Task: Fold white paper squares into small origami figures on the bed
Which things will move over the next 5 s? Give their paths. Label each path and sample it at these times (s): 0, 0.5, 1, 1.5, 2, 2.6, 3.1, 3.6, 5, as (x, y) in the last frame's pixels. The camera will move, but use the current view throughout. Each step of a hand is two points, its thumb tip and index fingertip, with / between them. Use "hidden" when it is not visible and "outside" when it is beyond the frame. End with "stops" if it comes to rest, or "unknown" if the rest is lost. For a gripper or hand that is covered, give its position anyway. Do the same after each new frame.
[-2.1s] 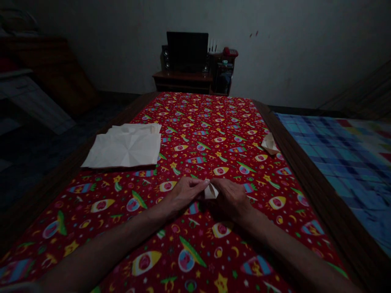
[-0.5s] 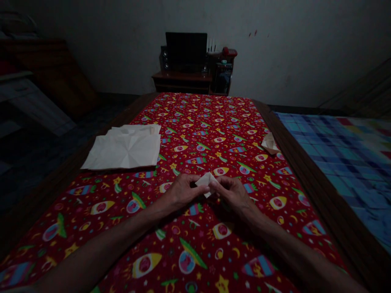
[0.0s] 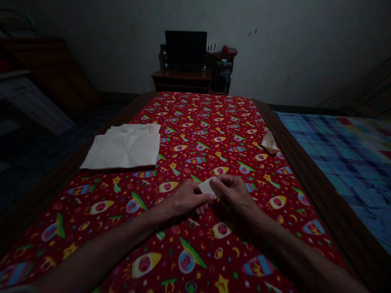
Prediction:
left hand: (214, 197)/(208, 208) (214, 199)/(210, 207) (207, 189)/(205, 195) (209, 187)/(207, 190) (208, 183)/(208, 186) (197, 171)/(198, 171) (193, 178)/(195, 178) (205, 185)/(210, 177) (209, 183)/(212, 183)
right hand: (212, 180)/(214, 192) (211, 181)/(214, 188) (209, 185)/(210, 192) (213, 183)/(214, 189) (213, 184)/(216, 190) (227, 173)/(225, 177) (226, 181)/(224, 181) (221, 187)/(220, 187) (222, 188)/(222, 188)

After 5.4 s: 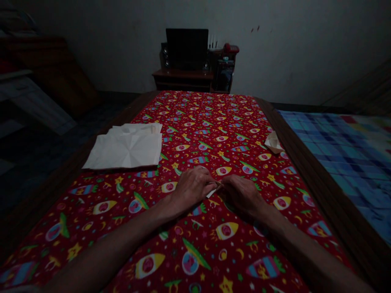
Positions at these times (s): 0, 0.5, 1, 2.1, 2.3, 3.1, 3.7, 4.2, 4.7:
small white origami boat: (211, 190) (211, 187) (210, 186) (207, 187) (207, 187) (294, 135) (277, 138) (272, 139) (275, 143)
left hand: (217, 186)/(214, 186) (214, 187)/(216, 182) (201, 186)/(204, 184) (201, 186)/(204, 187) (201, 186)/(204, 186) (198, 183)/(211, 178) (196, 182)/(209, 182) stops
right hand: (224, 190)/(225, 191) (225, 189)/(224, 189) (226, 187)/(225, 189) (214, 188)/(212, 189) (215, 189)/(212, 188) (298, 128)/(299, 135) (284, 133)/(287, 136) (278, 138)/(281, 138) unknown

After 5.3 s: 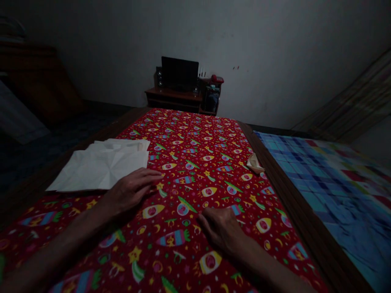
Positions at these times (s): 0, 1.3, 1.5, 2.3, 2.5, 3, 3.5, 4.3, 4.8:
creased white paper sheet: (109, 168) (109, 168) (107, 169) (115, 147) (168, 172) (195, 211) (192, 203) (193, 208) (195, 216)
left hand: (155, 185)/(164, 180) (143, 181)/(138, 164) (137, 178)/(138, 167) (108, 165)/(127, 154) (166, 202)/(175, 189) (180, 234)/(196, 237) (172, 221)/(180, 218) (173, 225)/(182, 222) (175, 226)/(182, 223)
right hand: (202, 218)/(208, 227) (217, 202)/(222, 210) (217, 203)/(222, 211) (218, 203)/(221, 211) (218, 203)/(216, 198) (222, 223)/(213, 214) (219, 220)/(212, 219) (221, 223)/(214, 221) (220, 236)/(209, 215)

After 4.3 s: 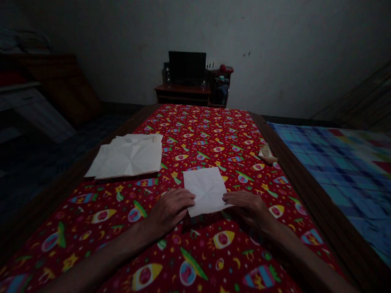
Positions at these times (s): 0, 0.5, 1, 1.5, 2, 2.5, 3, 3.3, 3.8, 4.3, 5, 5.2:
creased white paper sheet: (206, 191) (208, 198) (204, 187) (205, 182) (203, 189) (202, 187) (203, 186) (201, 190) stops
left hand: (188, 207)/(195, 206) (190, 208)/(195, 206) (187, 204)/(192, 204) (185, 195)/(180, 204) (185, 198)/(179, 207) (185, 190)/(180, 195) (191, 197)/(180, 209) (191, 207)/(186, 212) (188, 193)/(181, 192) (202, 216)/(210, 199) (202, 218)/(211, 201) (202, 218)/(212, 203)
right hand: (232, 207)/(225, 205) (231, 218)/(220, 199) (232, 200)/(225, 201) (222, 183)/(222, 191) (220, 190)/(227, 201) (218, 185)/(223, 194) (220, 185)/(222, 191) (219, 187)/(223, 194) (217, 188)/(223, 195) (217, 187)/(223, 194) (217, 186)/(222, 193) (219, 185)/(223, 190)

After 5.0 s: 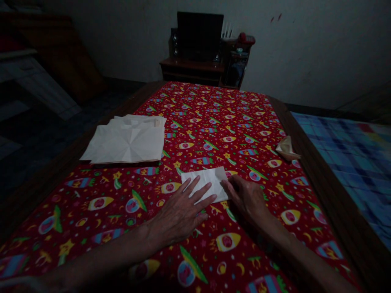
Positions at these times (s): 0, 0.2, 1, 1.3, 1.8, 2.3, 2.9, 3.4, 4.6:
creased white paper sheet: (204, 185) (205, 186) (205, 186) (205, 187) (207, 186) (207, 186) (212, 181) (211, 186) (210, 176)
left hand: (205, 215)/(216, 198) (205, 215)/(218, 201) (195, 218)/(209, 207) (178, 220)/(194, 208) (207, 214)/(218, 192) (199, 209)/(202, 184) (194, 182)/(196, 184) (195, 186)/(204, 173) (197, 180)/(198, 166)
right hand: (225, 182)/(229, 190) (227, 181)/(230, 186) (224, 229)/(222, 199) (226, 224)/(223, 199) (216, 221)/(209, 200) (213, 208)/(205, 195) (229, 186)/(222, 186) (225, 184)/(230, 197) (228, 183)/(226, 190)

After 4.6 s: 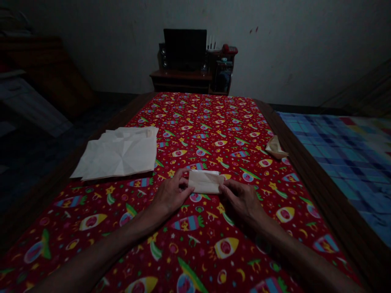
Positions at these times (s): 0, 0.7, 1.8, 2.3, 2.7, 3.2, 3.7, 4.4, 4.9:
creased white paper sheet: (204, 181) (204, 181) (204, 181) (205, 181) (204, 181) (204, 185) (201, 198) (201, 193) (201, 192)
left hand: (192, 187)/(192, 172) (205, 201)/(213, 187) (190, 207)/(197, 190) (194, 208)/(199, 191) (191, 205)/(197, 192) (187, 200)/(197, 183) (193, 226)/(202, 217) (194, 207)/(188, 215) (192, 208)/(185, 214)
right hand: (222, 187)/(221, 194) (219, 180)/(218, 186) (216, 218)/(216, 193) (220, 209)/(214, 192) (225, 187)/(223, 183) (224, 198)/(219, 198) (218, 223)/(210, 217) (215, 211)/(213, 213) (212, 205)/(216, 209)

